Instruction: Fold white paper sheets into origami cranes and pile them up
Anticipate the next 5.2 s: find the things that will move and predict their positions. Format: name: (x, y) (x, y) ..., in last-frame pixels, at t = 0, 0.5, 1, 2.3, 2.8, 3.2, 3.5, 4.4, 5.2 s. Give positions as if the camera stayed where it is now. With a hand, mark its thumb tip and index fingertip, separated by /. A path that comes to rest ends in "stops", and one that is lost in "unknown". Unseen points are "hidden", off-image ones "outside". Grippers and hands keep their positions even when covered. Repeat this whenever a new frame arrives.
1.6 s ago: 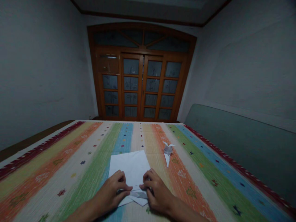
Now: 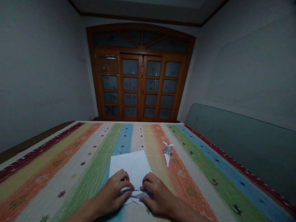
left hand: (130, 192)/(134, 193) (133, 194)/(136, 195) (128, 193)/(129, 193) (122, 194)/(131, 196) (122, 192)/(125, 197) (122, 192)/(126, 198) (121, 191)/(126, 197) (121, 193)/(127, 199) (126, 189)/(130, 191)
right hand: (142, 201)/(141, 193) (142, 192)/(143, 193) (143, 193)/(143, 193) (143, 198)/(138, 198) (147, 201)/(140, 201) (156, 202)/(149, 206) (158, 200)/(152, 205) (155, 204)/(152, 203) (150, 201)/(145, 194)

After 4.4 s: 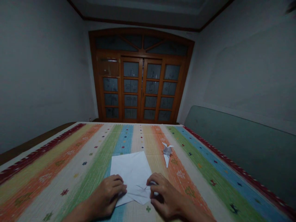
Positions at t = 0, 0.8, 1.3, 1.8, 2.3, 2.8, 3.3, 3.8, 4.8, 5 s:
partly folded white origami paper: (137, 193) (138, 190) (139, 182) (138, 191) (137, 191) (138, 191) (139, 193) (137, 185) stops
left hand: (122, 191)/(128, 196) (127, 187)/(131, 190) (129, 177)/(133, 177) (128, 184)/(130, 185) (128, 183)/(130, 185) (129, 185)/(130, 185) (131, 193)/(131, 191) (125, 180)/(126, 184) (118, 183)/(123, 186) (118, 184)/(125, 184)
right hand: (155, 202)/(151, 201) (150, 199)/(144, 193) (147, 177)/(145, 181) (148, 185)/(146, 183) (141, 190)/(142, 181) (144, 189)/(140, 184) (149, 185)/(143, 187) (151, 188)/(147, 172) (152, 184)/(146, 187) (152, 185)/(146, 189)

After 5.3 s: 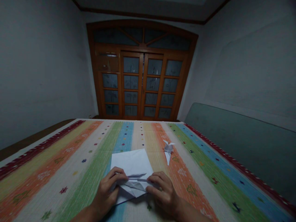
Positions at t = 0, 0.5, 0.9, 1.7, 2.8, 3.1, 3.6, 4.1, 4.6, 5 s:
partly folded white origami paper: (136, 186) (135, 185) (135, 183) (136, 187) (137, 185) (139, 190) (141, 194) (138, 195) (136, 184) (134, 182)
left hand: (118, 182)/(128, 183) (119, 182)/(128, 183) (122, 182)/(129, 181) (128, 193)/(134, 182) (128, 185)/(135, 178) (130, 189)/(135, 192) (129, 193)/(137, 193) (125, 189)/(133, 192) (126, 185)/(132, 184) (130, 186)/(136, 184)
right hand: (153, 188)/(147, 191) (147, 196)/(143, 185) (148, 188)/(143, 184) (150, 190)/(143, 187) (147, 181)/(140, 181) (146, 184)/(139, 184) (148, 186)/(143, 184) (148, 187)/(141, 191) (151, 178)/(143, 174) (142, 189)/(137, 185)

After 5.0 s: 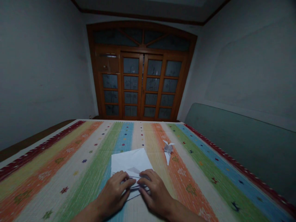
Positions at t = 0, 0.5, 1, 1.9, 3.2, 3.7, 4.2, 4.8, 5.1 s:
partly folded white origami paper: (134, 182) (137, 179) (135, 180) (134, 180) (135, 187) (137, 187) (138, 188) stops
left hand: (130, 186)/(136, 183) (128, 187)/(135, 178) (129, 186)/(133, 186) (127, 183)/(130, 184) (127, 184)/(132, 178) (128, 184)/(133, 184) (129, 183)/(135, 186) (127, 184)/(132, 185) (128, 186)/(133, 188)
right hand: (142, 189)/(137, 185) (147, 185)/(140, 184) (142, 190)/(139, 187) (143, 182)/(138, 182) (141, 182)/(136, 179) (144, 180)/(137, 176) (144, 182)/(136, 180) (146, 185)/(137, 185) (146, 186)/(137, 187)

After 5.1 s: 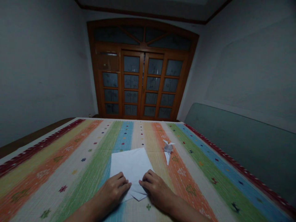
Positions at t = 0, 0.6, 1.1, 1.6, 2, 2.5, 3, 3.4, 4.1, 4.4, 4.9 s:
left hand: (128, 186)/(132, 188) (128, 184)/(132, 188) (128, 185)/(132, 186) (129, 185)/(133, 187) (129, 188)/(133, 187) (130, 191)/(137, 189) (123, 186)/(128, 190) (120, 188)/(128, 190) unknown
right hand: (146, 186)/(137, 187) (139, 194)/(138, 187) (139, 191)/(140, 187) (140, 187)/(140, 188) (140, 187)/(140, 188) (140, 187)/(139, 186) (138, 193)/(132, 192) (139, 193)/(136, 196) (146, 200)/(139, 195) (148, 203)/(139, 197) (144, 198)/(136, 192)

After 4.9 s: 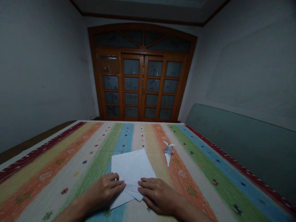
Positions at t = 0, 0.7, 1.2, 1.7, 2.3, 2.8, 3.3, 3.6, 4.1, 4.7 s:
partly folded white origami paper: (133, 190) (136, 187) (136, 182) (136, 186) (136, 189) (137, 193) stops
left hand: (123, 188)/(127, 187) (124, 186)/(128, 188) (124, 185)/(128, 180) (125, 179)/(127, 184) (124, 182)/(124, 184) (125, 188)/(133, 191) (129, 187)/(135, 181) (130, 186)/(137, 182) (128, 183)/(133, 188) (126, 194)/(132, 193)
right hand: (144, 199)/(136, 194) (144, 187)/(141, 189) (147, 186)/(141, 188) (142, 179)/(146, 190) (148, 186)/(146, 180) (147, 189)/(141, 187) (145, 185)/(140, 181) (146, 185)/(141, 186) (147, 192)/(141, 195) (139, 214)/(141, 198)

